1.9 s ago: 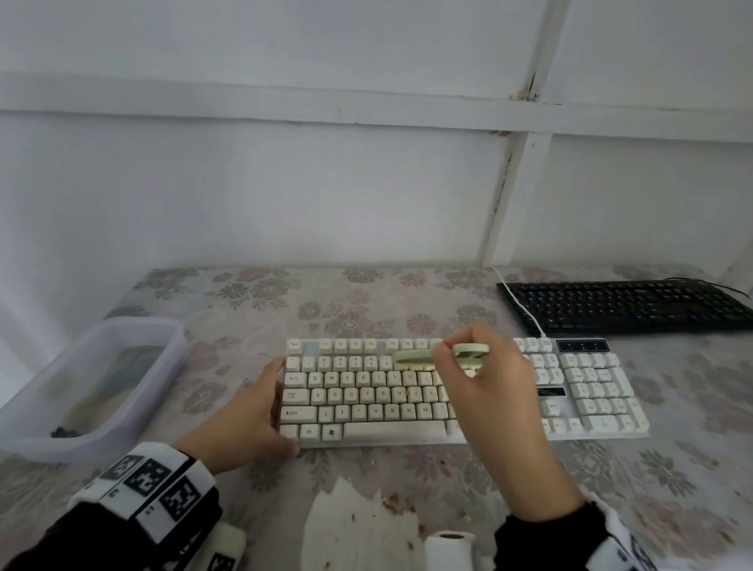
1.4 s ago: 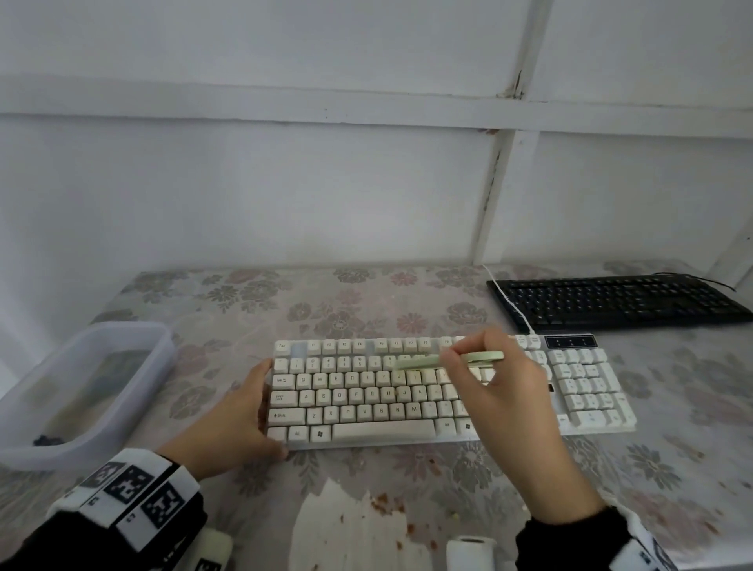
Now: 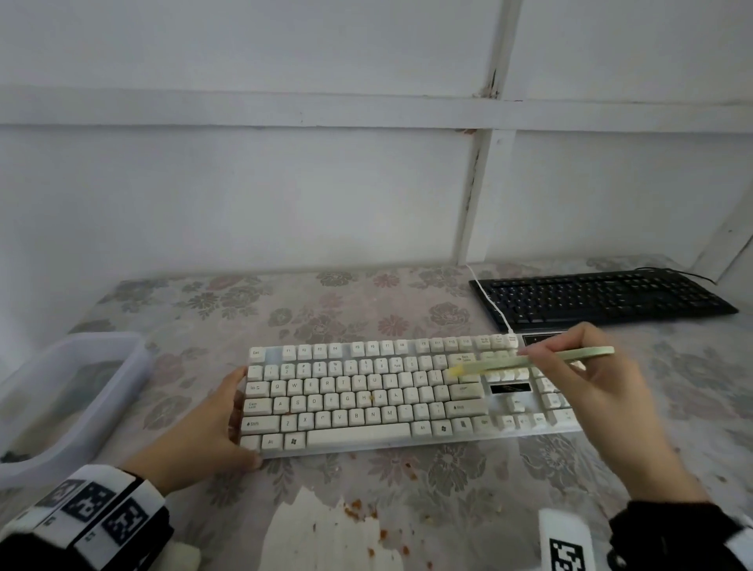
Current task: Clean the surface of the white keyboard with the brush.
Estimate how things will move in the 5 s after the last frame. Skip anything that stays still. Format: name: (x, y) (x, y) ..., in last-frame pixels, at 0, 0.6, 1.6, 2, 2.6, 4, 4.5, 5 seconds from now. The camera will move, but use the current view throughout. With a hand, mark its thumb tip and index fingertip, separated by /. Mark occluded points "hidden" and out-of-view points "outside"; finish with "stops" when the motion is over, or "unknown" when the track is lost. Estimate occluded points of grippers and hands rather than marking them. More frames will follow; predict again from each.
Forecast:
green brush with yellow bristles: (499, 364) (559, 357) (581, 345) (265, 394) (262, 392) (408, 387) (479, 376) (506, 375)
right hand: (533, 350)/(542, 359) (585, 346)/(593, 353) (601, 331)/(610, 341) (266, 378)/(275, 380) (280, 374)/(291, 382) (430, 379)/(434, 388) (499, 367)/(506, 375) (542, 365)/(553, 375)

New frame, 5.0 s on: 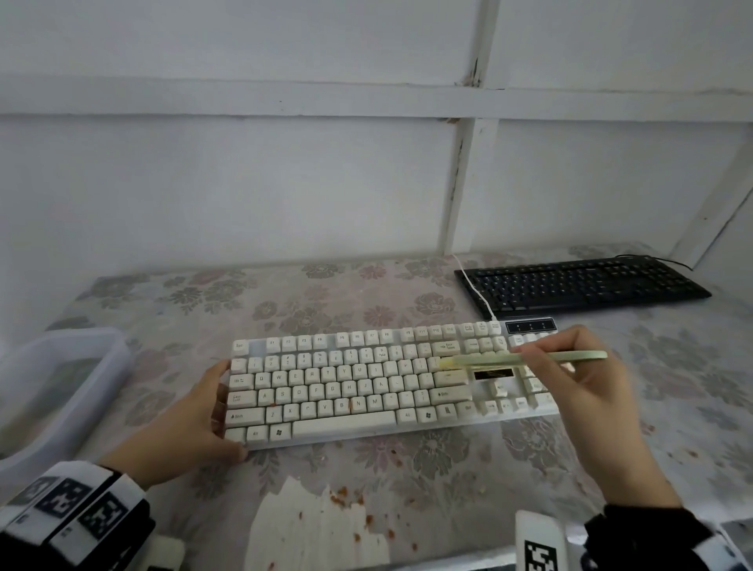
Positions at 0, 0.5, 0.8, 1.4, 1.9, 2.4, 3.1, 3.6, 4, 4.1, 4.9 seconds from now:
green brush with yellow bristles: (487, 360) (524, 366) (584, 346) (218, 412) (255, 410) (327, 395) (369, 397) (438, 384) (469, 381) (479, 377) (529, 372)
left hand: (243, 459)/(251, 362) (244, 461)/(250, 361) (247, 462)/(250, 362) (270, 433)/(248, 371) (248, 456)/(249, 359) (242, 459)/(249, 361) (244, 462)/(254, 364) (245, 461)/(249, 361) (247, 466)/(253, 362) (247, 467)/(252, 362) (239, 461)/(247, 363)
right hand: (522, 349)/(532, 359) (562, 352)/(571, 357) (612, 328)/(622, 337) (225, 396)/(229, 398) (272, 393)/(274, 392) (339, 386)/(342, 392) (391, 386)/(397, 394) (451, 375)/(459, 384) (496, 368)/(505, 376) (509, 368)/(518, 376) (562, 362)/(574, 368)

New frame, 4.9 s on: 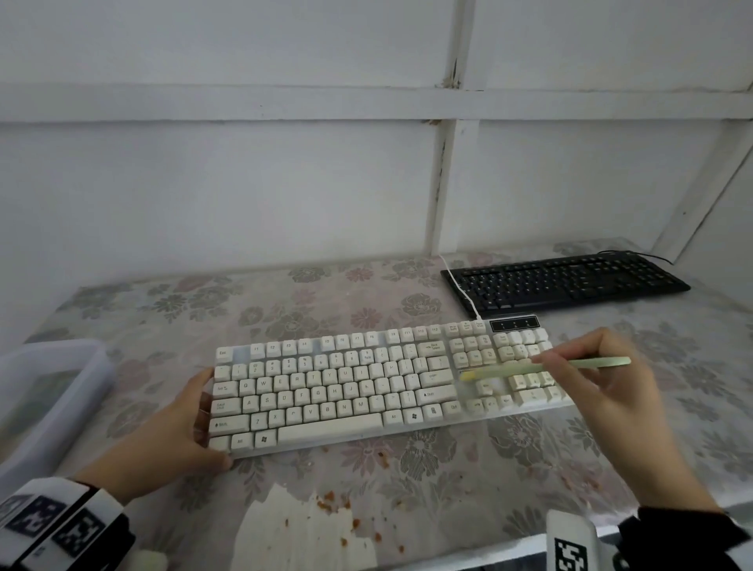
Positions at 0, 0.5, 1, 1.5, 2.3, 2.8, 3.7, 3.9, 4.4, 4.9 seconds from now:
green brush with yellow bristles: (511, 370) (539, 372) (544, 355) (185, 455) (251, 441) (362, 417) (429, 404) (450, 400) (509, 397) (562, 383)
left hand: (225, 469)/(231, 370) (234, 475)/(231, 368) (233, 473)/(238, 367) (266, 406)/(251, 375) (232, 467)/(234, 369) (232, 474)/(241, 371) (230, 472)/(242, 372) (233, 472)/(240, 370) stops
right hand: (542, 359)/(553, 365) (570, 357)/(580, 360) (561, 343)/(572, 354) (193, 467)/(207, 457) (269, 448)/(276, 437) (382, 415)/(390, 405) (448, 407)/(456, 400) (481, 395)/(491, 395) (540, 392)/(550, 388) (595, 374)/(609, 372)

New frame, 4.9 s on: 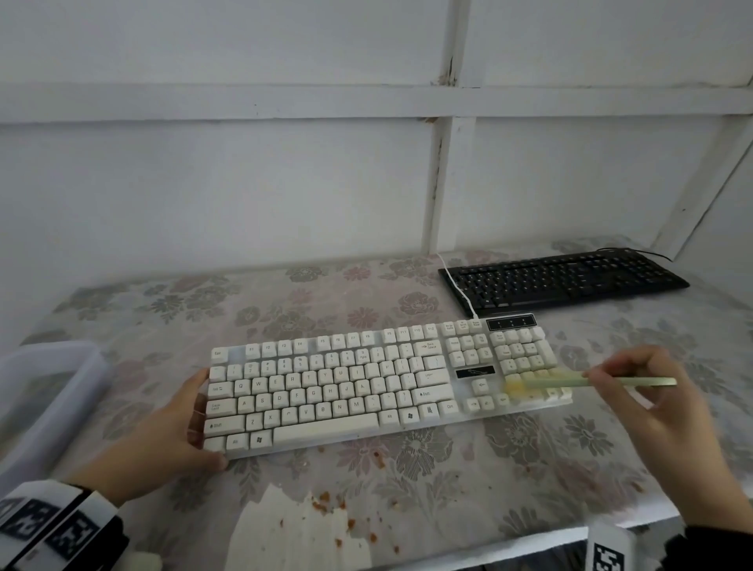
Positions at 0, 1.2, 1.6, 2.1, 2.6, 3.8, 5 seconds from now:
green brush with yellow bristles: (558, 381) (339, 449) (368, 451) (477, 430) (544, 428) (317, 477) (416, 450)
left hand: (228, 477)/(232, 366) (224, 468)/(241, 376) (221, 470)/(240, 373) (223, 468)/(242, 374) (227, 473)/(242, 374) (229, 473)/(244, 372) (226, 454)/(248, 407)
right hand: (591, 372)/(604, 371) (318, 495)/(317, 465) (355, 478)/(357, 462) (479, 460)/(470, 452) (564, 457)/(547, 448) (290, 523)/(293, 502) (445, 486)/(436, 459)

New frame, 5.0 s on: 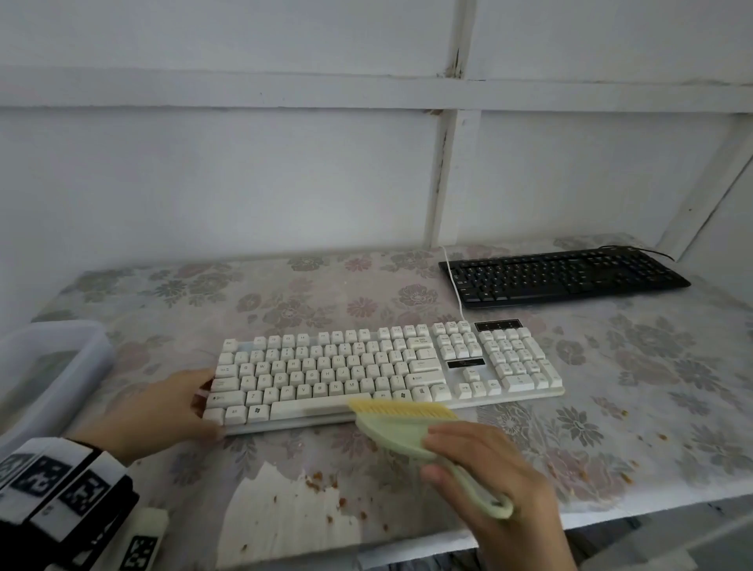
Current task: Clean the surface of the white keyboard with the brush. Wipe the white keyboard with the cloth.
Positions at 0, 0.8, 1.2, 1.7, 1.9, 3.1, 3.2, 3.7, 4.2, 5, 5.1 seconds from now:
green brush with yellow bristles: (406, 430) (472, 355) (270, 310) outside outside outside outside outside outside stops
grey cloth: (29, 389) (29, 389) (29, 389) (29, 389) (29, 389) (30, 424) (31, 423) (57, 370) (110, 320) (276, 359) (276, 371)
left hand: (224, 433)/(246, 388) (196, 402)/(196, 344) (102, 395)/(98, 332) outside outside outside outside outside outside (223, 401)/(230, 354) (235, 425)/(243, 363)
right hand: (432, 464)/(425, 439) (529, 413)/(502, 359) (270, 324)/(255, 305) outside outside (51, 387)/(76, 366) (55, 385)/(73, 351) (67, 326)/(57, 318) (123, 276)/(104, 267) (253, 330)/(268, 321) (230, 347)/(254, 327)

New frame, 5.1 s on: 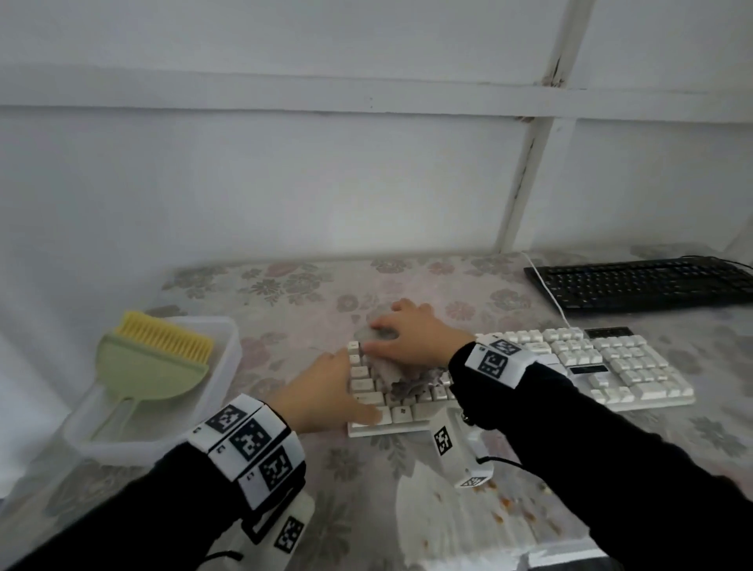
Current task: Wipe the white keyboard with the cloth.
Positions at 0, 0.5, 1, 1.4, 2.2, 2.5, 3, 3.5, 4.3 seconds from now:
white keyboard: (518, 379) (513, 378) (520, 375) (502, 377) (504, 376) (504, 376) (506, 374) (506, 375) (500, 378)
grey cloth: (406, 371) (401, 370) (412, 353) (493, 347) (576, 341) (607, 330) (660, 339) (674, 362) (491, 331)
left hand: (386, 423)/(370, 362) (388, 440)/(358, 358) (388, 438)/(369, 361) (385, 432)/(358, 366) (384, 434)/(358, 366) (383, 431)/(356, 362) (392, 440)/(358, 365) (391, 445)/(381, 374) (394, 425)/(358, 363)
right hand: (362, 346)/(371, 327) (372, 343)/(370, 343) (387, 329)/(375, 327) (470, 329)/(455, 325) (559, 334)/(533, 326) (598, 303)/(573, 311) (635, 313)/(628, 323) (662, 362)/(650, 363) (483, 318)/(466, 313)

